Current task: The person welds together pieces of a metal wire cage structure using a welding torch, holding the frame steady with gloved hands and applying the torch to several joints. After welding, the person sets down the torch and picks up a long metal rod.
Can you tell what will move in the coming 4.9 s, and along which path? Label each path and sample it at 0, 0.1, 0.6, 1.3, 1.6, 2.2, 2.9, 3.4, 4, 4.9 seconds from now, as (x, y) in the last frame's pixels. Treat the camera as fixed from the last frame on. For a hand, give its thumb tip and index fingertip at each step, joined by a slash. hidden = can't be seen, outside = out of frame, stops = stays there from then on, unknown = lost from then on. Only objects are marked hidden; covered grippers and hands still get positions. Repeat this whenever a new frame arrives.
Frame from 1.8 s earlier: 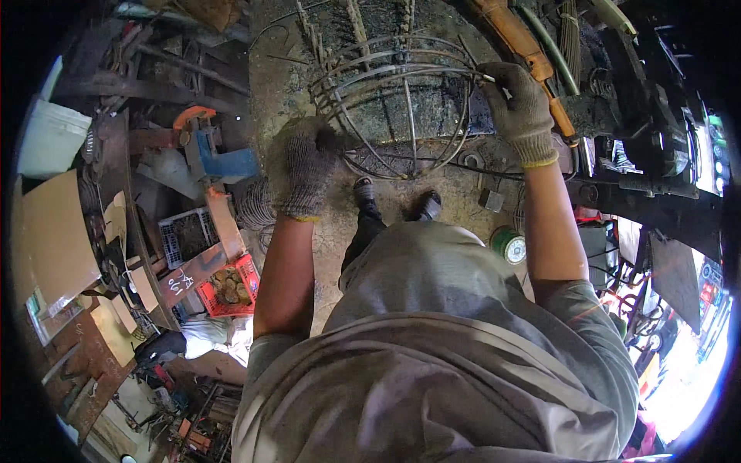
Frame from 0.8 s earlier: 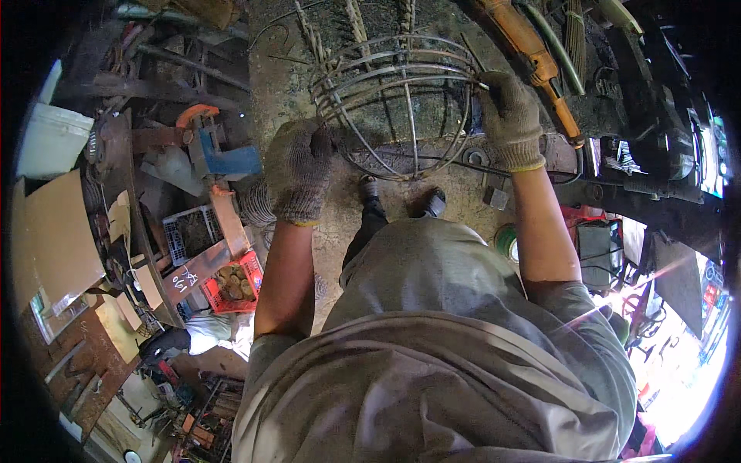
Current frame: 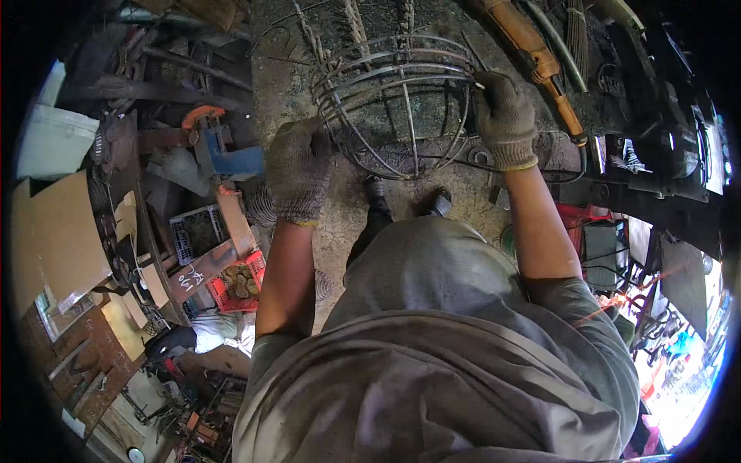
white chalk piece: (479, 84) (478, 85) (476, 86) (443, 83) (425, 73) hidden hidden hidden (517, 89) (520, 91)
curved metal rod: (399, 80) (399, 80) (400, 81) (403, 82) (401, 80) (406, 83) (401, 69) (406, 80) (419, 82) (416, 86)
left hand: (320, 133)/(316, 122) (320, 135)/(315, 121) (369, 110)/(366, 83) (373, 103)/(378, 78) (374, 102)/(380, 80) (377, 98)/(384, 83) (376, 93)/(379, 83) (374, 98)/(375, 87) (357, 101)/(358, 89) (339, 105)/(339, 83)
right hand: (479, 91)/(479, 75) (478, 93)/(479, 74) (475, 93)/(477, 77) (462, 83)/(459, 66) (441, 74)/(439, 61) (424, 103)/(431, 92) (424, 88)/(427, 73) (530, 97)/(533, 91) (521, 99)/(525, 88) (476, 120)/(474, 106)

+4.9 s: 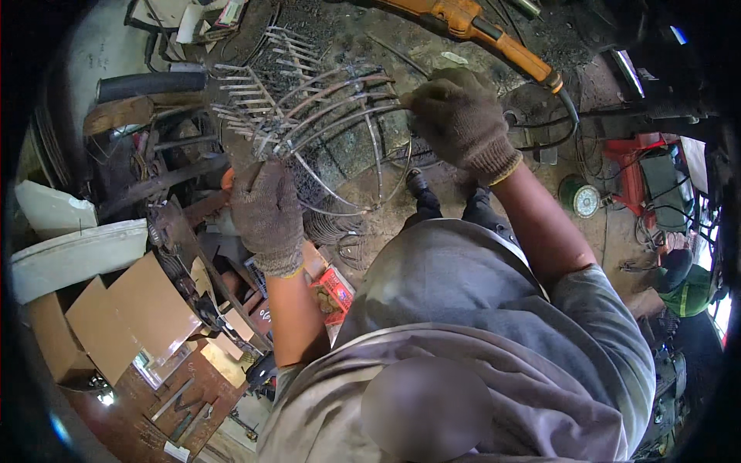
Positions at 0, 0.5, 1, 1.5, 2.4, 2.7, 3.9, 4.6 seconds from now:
right hand: (418, 119)/(411, 104) (439, 128)/(431, 99) (415, 138)/(410, 104) (414, 137)/(407, 106) (410, 133)/(407, 103) (414, 131)/(411, 104) (413, 130)/(407, 103) (415, 129)/(412, 98)

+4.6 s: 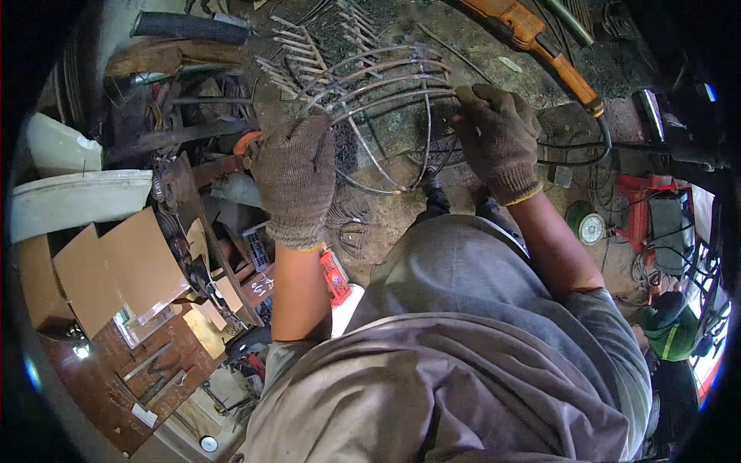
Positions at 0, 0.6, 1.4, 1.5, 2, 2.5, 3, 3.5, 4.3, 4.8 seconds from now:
curved metal rod: (379, 101) (379, 101) (378, 101) (378, 101) (381, 99) (379, 102) (380, 101) (380, 100) (362, 108) (366, 107)
left hand: (326, 134)/(319, 119) (332, 132)/(324, 120) (333, 134)/(325, 121) (334, 133)/(327, 120) (334, 131)/(329, 118) (333, 132)/(327, 120) (333, 135)/(327, 120) (335, 134)/(329, 119) (337, 136)/(334, 120) (351, 133)/(342, 109)
right hand: (460, 121)/(463, 92) (464, 121)/(466, 93) (463, 119)/(466, 87) (465, 118)/(467, 89) (465, 119)/(471, 87) (463, 118)/(471, 89) (464, 119)/(472, 88) (467, 118)/(473, 85) (444, 105)/(439, 89) (407, 99)/(401, 82)

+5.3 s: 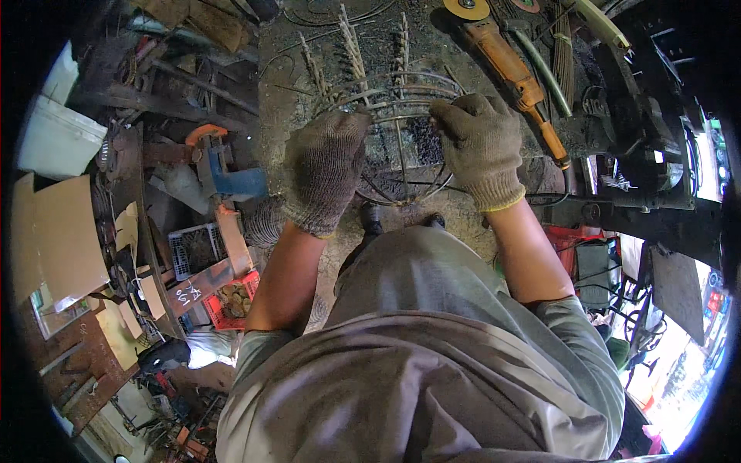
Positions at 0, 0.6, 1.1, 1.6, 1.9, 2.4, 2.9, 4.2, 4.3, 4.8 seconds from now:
welding torch (electrode holder): hidden hidden hidden hidden hidden hidden (650, 205) (600, 145) (595, 141) (542, 117)
left hand: (361, 140)/(363, 116) (361, 138)/(361, 116) (359, 141)/(357, 116) (362, 136)/(366, 119) (355, 135)/(352, 127) (352, 136)/(351, 125) (357, 137)/(362, 121) stops
right hand: (440, 122)/(438, 106) (439, 121)/(438, 106) (484, 122)/(489, 99) (600, 190)/(603, 185) (636, 222)/(638, 217) (623, 188)/(627, 201) (641, 190)/(641, 199) (585, 199)/(588, 167) (580, 196)/(585, 163) (549, 179)/(558, 142)

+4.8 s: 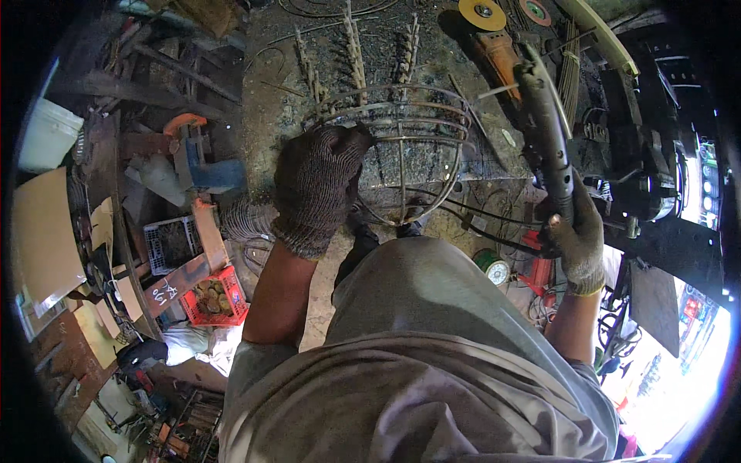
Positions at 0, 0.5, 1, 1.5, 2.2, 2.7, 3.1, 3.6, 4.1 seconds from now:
welding torch (electrode holder): (551, 145) (518, 145) (510, 147) (503, 145) (492, 149) (498, 142) (494, 146) (494, 147) (485, 146)
right hand: (552, 213)/(562, 170) (526, 212)/(543, 157) (524, 213)/(536, 160) (517, 212)/(530, 156) (514, 218)/(523, 158) (517, 212)/(531, 154) (514, 215)/(527, 157) (515, 216)/(525, 158) (512, 216)/(520, 157)

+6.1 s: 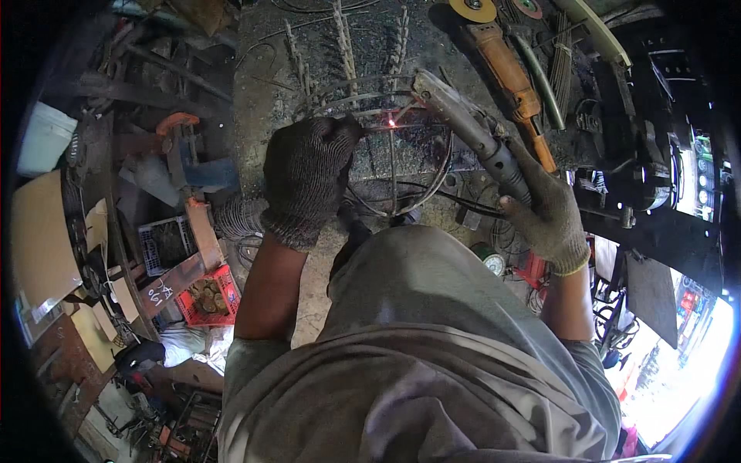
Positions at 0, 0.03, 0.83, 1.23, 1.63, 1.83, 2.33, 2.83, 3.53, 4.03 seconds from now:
welding torch (electrode holder): (478, 135) (477, 136) (496, 113) (479, 133) (473, 133) (470, 134) (491, 117) (480, 126) (477, 134) (476, 135)
left hand: (341, 151)/(350, 125) (339, 151)/(348, 126) (337, 146)/(342, 133) (349, 144)/(353, 127) (339, 147)/(347, 123) (340, 148)/(347, 122) (342, 151)/(341, 123) (319, 162)/(303, 143) (261, 186)/(254, 174) (264, 175)/(254, 163)
right hand: (507, 204)/(510, 145) (507, 204)/(510, 149) (520, 187)/(530, 128) (506, 201)/(514, 141) (502, 202)/(509, 141) (501, 201)/(507, 141) (510, 194)/(519, 137) (506, 197)/(517, 137) (505, 203)/(514, 143) (503, 206)/(511, 147)

